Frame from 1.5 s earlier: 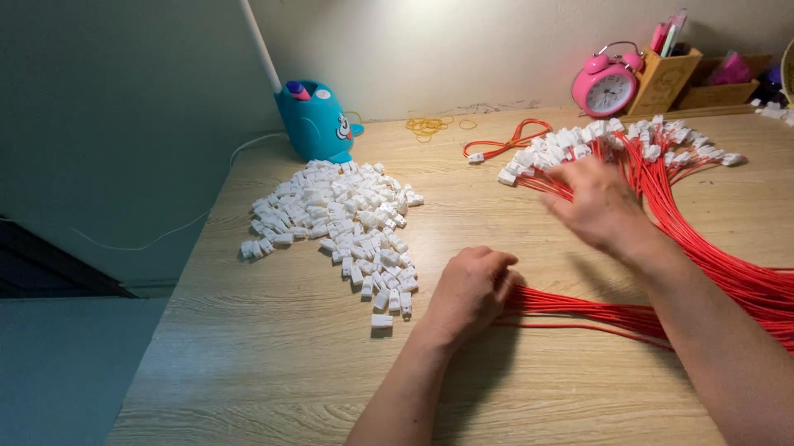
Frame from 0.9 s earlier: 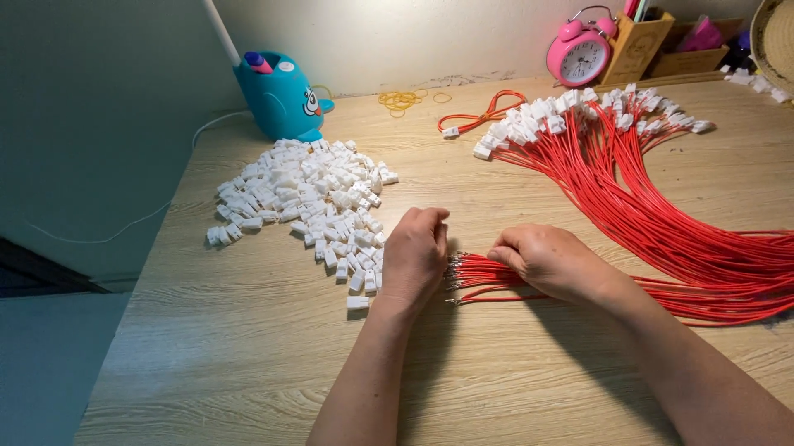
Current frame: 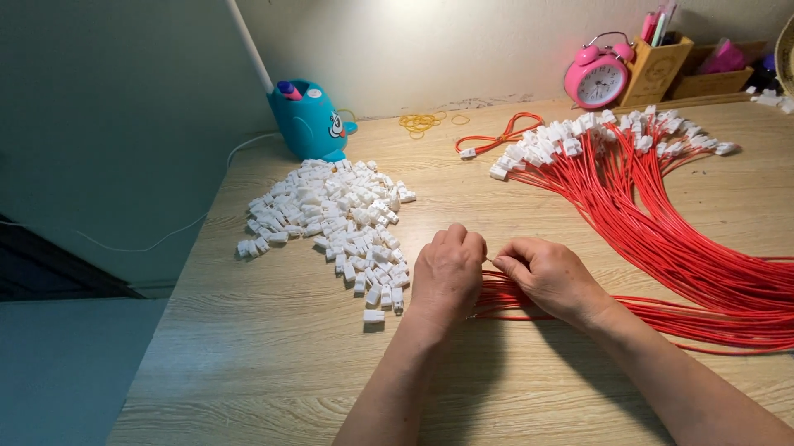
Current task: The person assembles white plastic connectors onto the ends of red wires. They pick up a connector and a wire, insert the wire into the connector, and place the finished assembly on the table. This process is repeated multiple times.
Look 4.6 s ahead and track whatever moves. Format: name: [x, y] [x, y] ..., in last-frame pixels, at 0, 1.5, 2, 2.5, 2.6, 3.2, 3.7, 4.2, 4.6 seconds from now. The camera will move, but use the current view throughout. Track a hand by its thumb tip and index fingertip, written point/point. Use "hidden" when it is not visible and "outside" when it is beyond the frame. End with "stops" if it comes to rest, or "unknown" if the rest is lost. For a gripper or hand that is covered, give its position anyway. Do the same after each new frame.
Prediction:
white plastic connector: hidden [476, 233] [481, 232] [482, 233] [483, 234] [491, 239] stops
single red wire: [491, 260] [494, 235] [495, 239] [500, 237] [501, 238] stops
left hand: [480, 252]/[473, 257] [468, 222]/[467, 227] [470, 221]/[470, 226] [470, 223]/[473, 225] [472, 224]/[472, 225] [484, 229]/[482, 227] [480, 229]/[478, 225] [487, 236]/[483, 224] [486, 236]/[484, 225]
right hand: [495, 258]/[495, 263] [502, 231]/[499, 239] [507, 238]/[503, 245] stops

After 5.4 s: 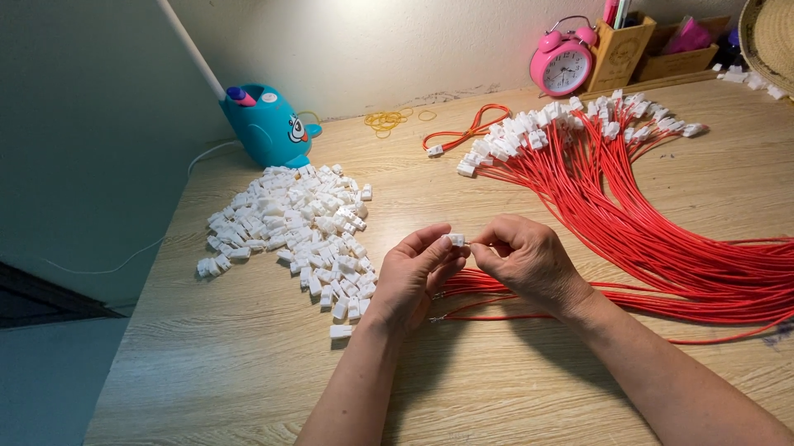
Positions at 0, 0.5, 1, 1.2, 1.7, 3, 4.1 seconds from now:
bunch of red wires: [475, 282] [475, 282] [475, 282] [475, 282] [475, 282] [456, 242] [483, 226]
white plastic connector: [455, 239] [457, 241] [458, 238] [456, 237] [515, 185] [471, 202] [471, 202]
single red wire: [470, 243] [470, 245] [468, 241] [469, 241] [530, 197] hidden hidden
left hand: [446, 240]/[448, 228] [450, 240]/[449, 229] [451, 237]/[448, 226] [450, 238]/[448, 226] [395, 221]/[390, 204] [358, 239]/[360, 229] [429, 245]/[364, 200]
right hand: [474, 248]/[475, 251] [470, 250]/[474, 254] [472, 246]/[470, 245] [472, 243]/[470, 244] [534, 201]/[539, 175] [472, 235]/[475, 236] [471, 217]/[473, 220]

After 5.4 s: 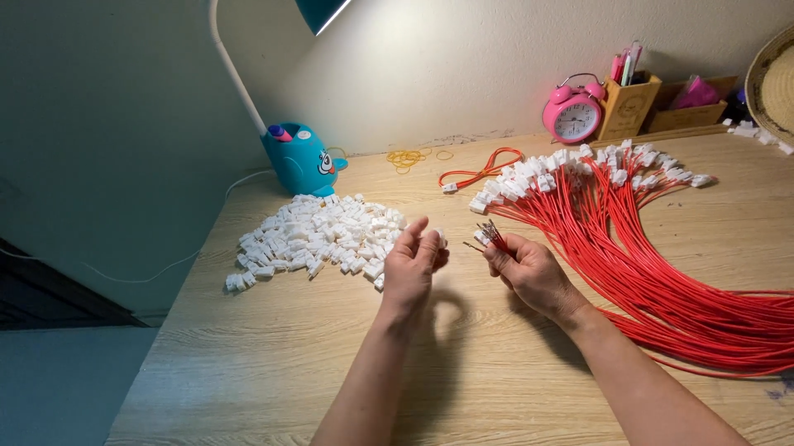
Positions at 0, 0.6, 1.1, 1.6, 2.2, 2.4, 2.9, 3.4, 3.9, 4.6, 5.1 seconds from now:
white plastic connector: [440, 238] [456, 245] [459, 248] [464, 250] [466, 252] [467, 253] [468, 252] [466, 250] [468, 251] [470, 252] [475, 255]
left hand: [434, 233]/[428, 221] [445, 241]/[447, 239] [447, 243]/[450, 239] [456, 243]/[454, 239] [457, 245]/[455, 241] [458, 245]/[455, 241] [459, 247]/[459, 239] [458, 247]/[459, 240] [462, 249]/[459, 239] [466, 250]/[463, 241] [470, 250]/[466, 241]
right hand: [489, 247]/[491, 263] [482, 257]/[492, 274] stops

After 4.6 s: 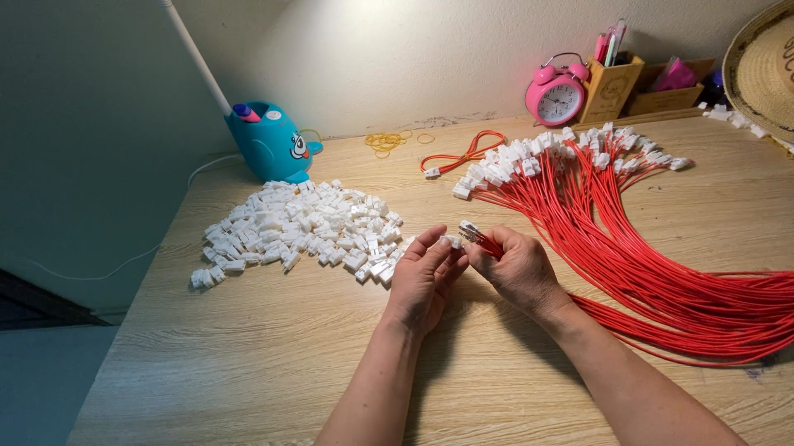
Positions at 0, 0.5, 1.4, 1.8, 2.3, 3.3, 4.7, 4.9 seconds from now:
bunch of red wires: [490, 245] [488, 248] [501, 235] [475, 254] [484, 246] [476, 237] [486, 232] [488, 230]
white plastic connector: [453, 242] [457, 244] [452, 243] [444, 243] [451, 240] [488, 209] stops
white plastic connector: hidden hidden hidden hidden hidden hidden [417, 252] [442, 238]
left hand: [448, 239]/[445, 229] [452, 240]/[448, 229] [456, 242]/[447, 230] [448, 240]/[444, 219] [452, 239]/[451, 229] [448, 252]/[450, 230] [402, 262]/[410, 256] [445, 241]/[447, 222]
right hand: [469, 248]/[479, 255] [469, 250]/[477, 258] [479, 227]/[482, 230] [458, 256]/[452, 252] [467, 242]/[464, 250] [472, 242]/[480, 245] [477, 234]/[484, 236] [480, 234]/[482, 234]

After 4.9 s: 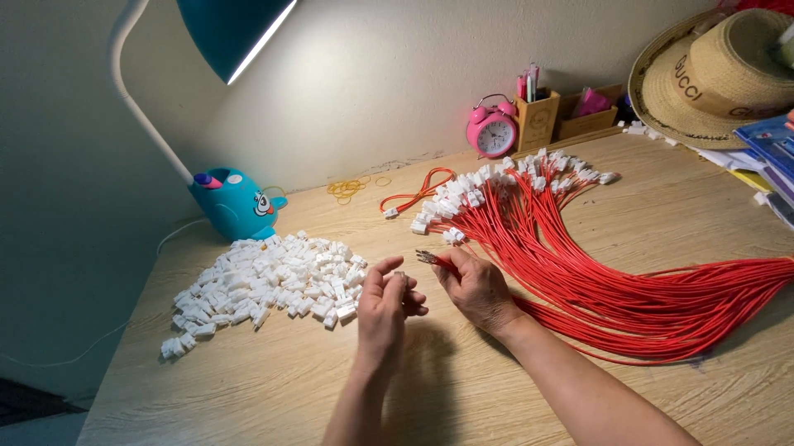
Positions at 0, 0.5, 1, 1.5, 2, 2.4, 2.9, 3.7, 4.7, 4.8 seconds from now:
bunch of red wires: [443, 263] [445, 271] [442, 275] [440, 283] [438, 284] [445, 274] [451, 272] [446, 276] stops
white plastic connector: [399, 276] [408, 288] [404, 286] [415, 287] [417, 289] [409, 288] [400, 285] [411, 285] [421, 288] [422, 288]
left hand: [402, 278]/[403, 260] [398, 281]/[408, 280] [398, 283]/[403, 274] [413, 285]/[416, 279] [409, 284]/[412, 284] [406, 283]/[412, 275] [391, 282]/[401, 271] [403, 282]/[398, 274] [413, 284]/[416, 280] [414, 284]/[415, 280]
right hand: [436, 267]/[438, 267] [432, 274]/[438, 274] [429, 279]/[434, 279] [430, 287]/[427, 287] [425, 291]/[428, 288] [431, 283]/[434, 286] [435, 278]/[439, 281] [429, 283]/[431, 285] [428, 285]/[435, 293] [428, 284]/[435, 292]

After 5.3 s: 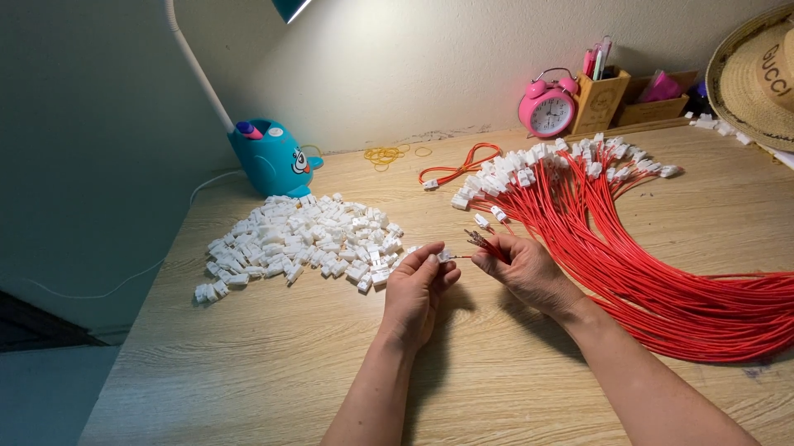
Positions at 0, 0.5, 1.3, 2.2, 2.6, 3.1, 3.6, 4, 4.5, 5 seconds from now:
white plastic connector: [444, 256] [444, 254] [448, 257] [455, 261] [452, 259] [455, 261] [455, 262] [459, 262] [458, 261] [467, 239]
left hand: [436, 257]/[442, 245] [432, 251]/[436, 246] [438, 252]/[440, 247] [447, 254]/[445, 251] [450, 256]/[443, 248] [449, 256]/[445, 249] [448, 255]/[446, 250] [454, 256]/[449, 251] [453, 256]/[449, 249] [393, 226]/[395, 218]
right hand: [469, 257]/[473, 260] [475, 255]/[479, 255] [474, 261]/[477, 259] [474, 264]/[478, 263] [471, 269]/[472, 266] [472, 265]/[476, 265] [472, 271]/[478, 270] [467, 272]/[474, 272] [472, 269]/[468, 263] [487, 239]/[488, 233]

